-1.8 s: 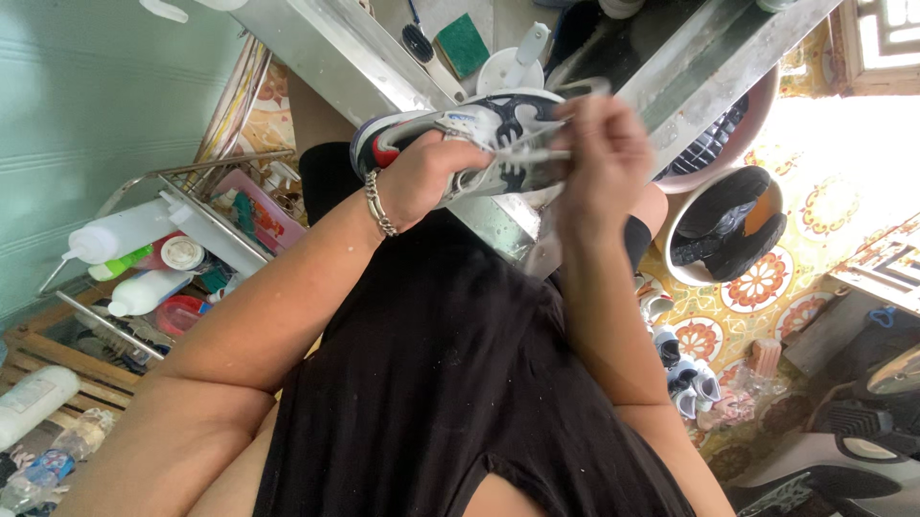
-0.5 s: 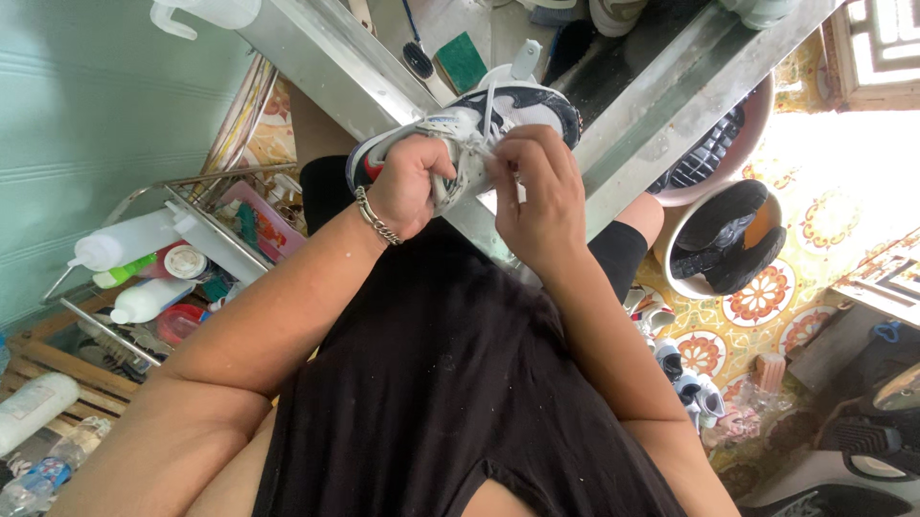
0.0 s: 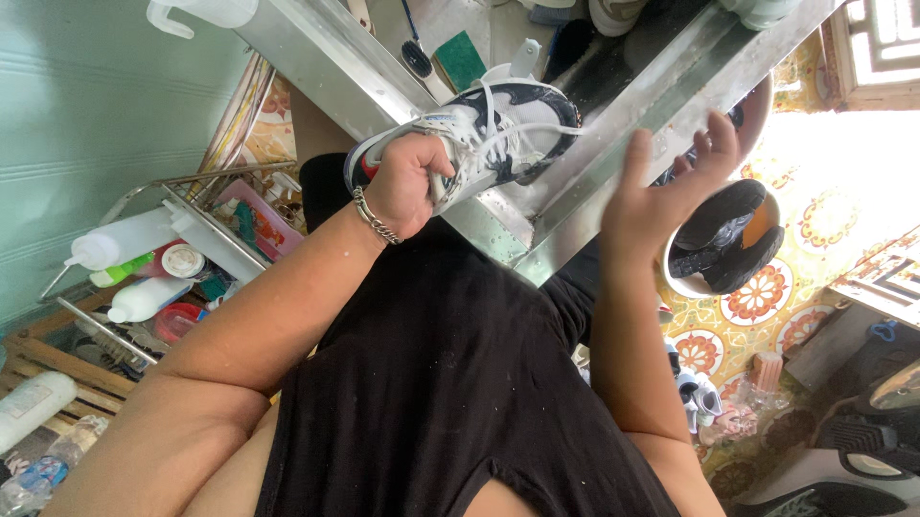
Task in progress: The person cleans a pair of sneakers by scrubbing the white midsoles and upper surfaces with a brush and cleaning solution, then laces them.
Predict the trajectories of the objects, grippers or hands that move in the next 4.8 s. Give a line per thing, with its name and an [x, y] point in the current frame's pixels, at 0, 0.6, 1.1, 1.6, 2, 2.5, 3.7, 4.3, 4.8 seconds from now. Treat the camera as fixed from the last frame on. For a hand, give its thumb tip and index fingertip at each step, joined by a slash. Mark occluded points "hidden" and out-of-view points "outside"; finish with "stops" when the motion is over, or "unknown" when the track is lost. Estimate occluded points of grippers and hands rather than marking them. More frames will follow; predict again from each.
white, navy and red chunky sneaker: [467, 138] [435, 122] [373, 46] [458, 107] [444, 98] [462, 108] [410, 51] [463, 69] [455, 100]
white shoelace: [500, 134] [487, 121] [471, 157] [518, 130] [503, 176] [522, 181] [508, 156] [499, 117] [500, 127]
left hand: [444, 160]/[447, 157] [455, 181]/[464, 186] [407, 149]/[410, 155] [478, 209]/[486, 203] [429, 173]/[429, 177] [457, 180]/[474, 164] [429, 161]/[430, 163] [464, 190]/[462, 198] [466, 204]/[472, 203]
right hand: [639, 131]/[695, 116] [487, 182]/[496, 193] [603, 176]/[610, 178] [487, 171]/[493, 166] [622, 224]/[595, 259] [632, 207]/[620, 252] [605, 192]/[616, 226] [496, 156]/[507, 147] [483, 164]/[492, 167]

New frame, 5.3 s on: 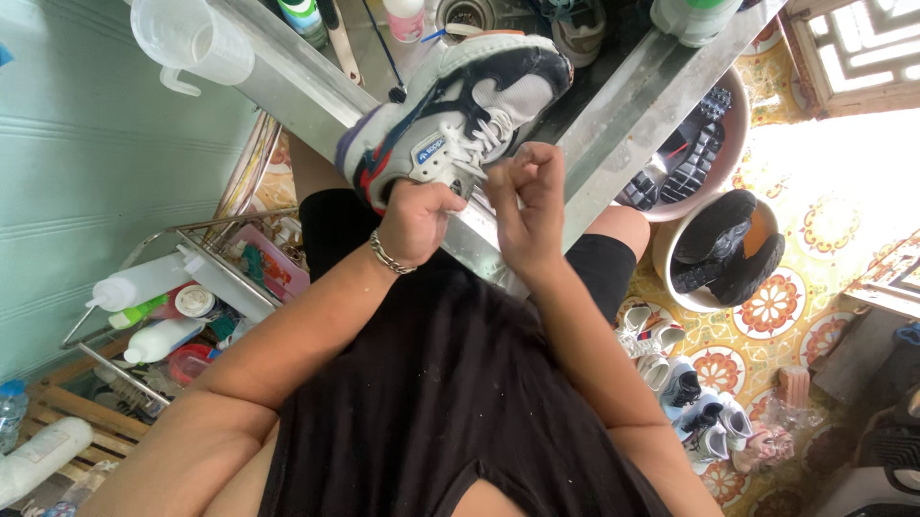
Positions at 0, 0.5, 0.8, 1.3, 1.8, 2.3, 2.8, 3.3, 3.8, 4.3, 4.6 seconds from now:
white, navy and red chunky sneaker: [448, 122] [417, 98] [412, 103] [437, 146] [442, 160] [426, 137] [421, 152] [427, 99] [437, 121] [403, 92] [365, 77]
white shoelace: [482, 146] [491, 158] [461, 165] [477, 167] [473, 194] [487, 209] [483, 189] [457, 138] [484, 141] [505, 145] [491, 142]
left hand: [454, 198]/[463, 181] [410, 178]/[409, 164] [419, 188]/[426, 191] [464, 233]/[464, 233] [445, 234]/[456, 227] [441, 208]/[450, 197] [423, 209]/[424, 210] [425, 177]/[435, 168] [457, 185]/[469, 179] [428, 167]/[433, 160] [407, 155]/[414, 150]
right hand: [488, 181]/[512, 164] [587, 158]/[602, 161] [506, 205]/[512, 174] [455, 190]/[469, 179] [456, 208]/[475, 209] [540, 234]/[535, 255] [786, 176]/[744, 151] [573, 227]/[547, 201] [475, 158]/[484, 168] [643, 169]/[632, 202] [582, 190]/[609, 206]

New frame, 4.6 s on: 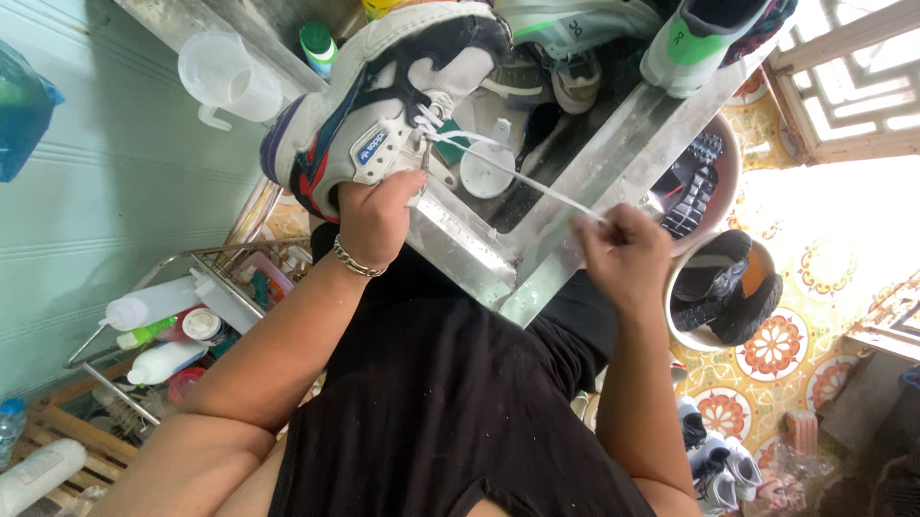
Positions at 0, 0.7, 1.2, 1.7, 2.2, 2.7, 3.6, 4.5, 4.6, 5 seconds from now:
white, navy and red chunky sneaker: [384, 108] [441, 186] [420, 162] [420, 166] [429, 190] [446, 186] [428, 186] [377, 169] [374, 179] [444, 198]
white shoelace: [496, 168] [469, 204] [496, 217] [502, 220] [476, 209] [498, 218] [500, 212] [533, 203] [532, 210] [503, 208]
left hand: [419, 178]/[426, 173] [468, 244]/[473, 237] [430, 227]/[438, 227] [424, 227]/[436, 225] [454, 246]/[462, 228] [461, 236]/[476, 216] [445, 238]/[454, 224] [415, 223]/[423, 213] [409, 223]/[415, 208] [464, 259]/[472, 250]
right hand: [581, 212]/[606, 228] [479, 205]/[480, 204] [680, 244]/[648, 280] [555, 300]/[569, 276] [472, 210]/[479, 218] [478, 237]/[503, 237] [522, 223]/[540, 241] [732, 231]/[712, 261] [696, 240]/[714, 274] [477, 221]/[483, 217]

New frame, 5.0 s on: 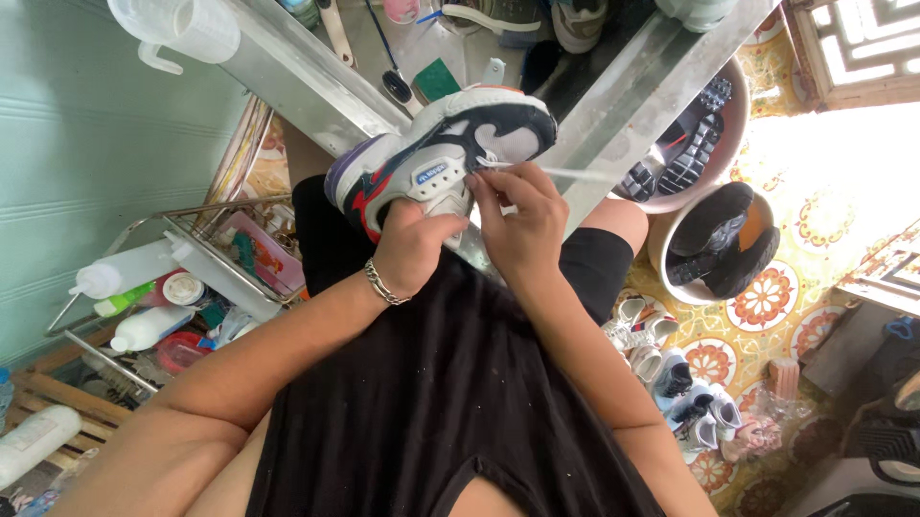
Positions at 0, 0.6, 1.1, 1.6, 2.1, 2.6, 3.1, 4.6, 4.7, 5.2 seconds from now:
white, navy and red chunky sneaker: [438, 155] [426, 147] [414, 144] [435, 169] [434, 169] [439, 138] outside [530, 58] stops
white shoelace: [503, 167] [626, 222] [645, 253] [495, 191] [490, 172] [585, 271] [660, 243] [468, 170] [455, 155] hidden
left hand: [460, 222]/[470, 212] [431, 192]/[445, 160] [445, 159]/[450, 145] [437, 175]/[443, 163] [425, 150]/[437, 151] [444, 123]/[452, 121] outside [466, 114]/[485, 153] [435, 77]/[442, 125] unknown
right hand: [475, 181]/[481, 176] outside [854, 291]/[863, 289] [486, 182]/[495, 183] [482, 187]/[488, 176] [631, 236]/[635, 243] [671, 264]/[661, 262] [461, 187]/[472, 160] [470, 201]/[473, 169] [498, 188]/[503, 166]

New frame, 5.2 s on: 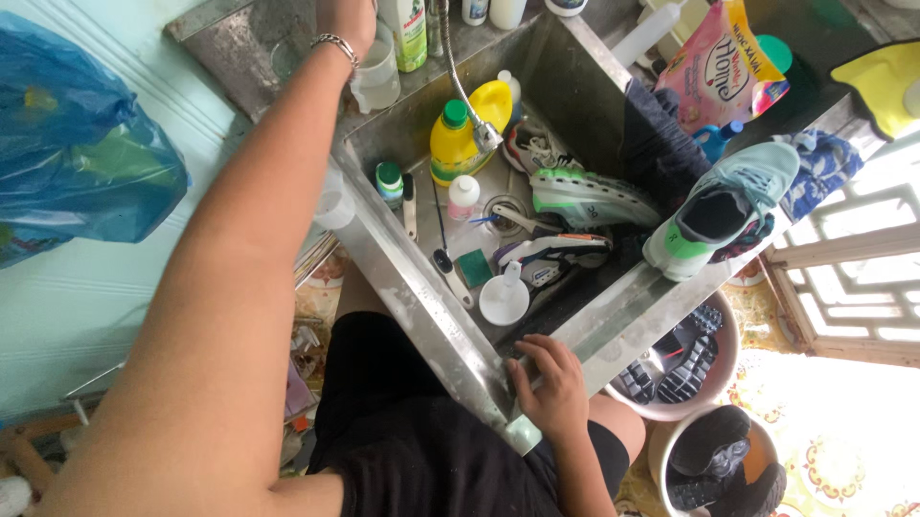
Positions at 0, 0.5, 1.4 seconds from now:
right hand: [514, 364]/[520, 347] [523, 351]/[527, 344] [532, 336]/[539, 335]

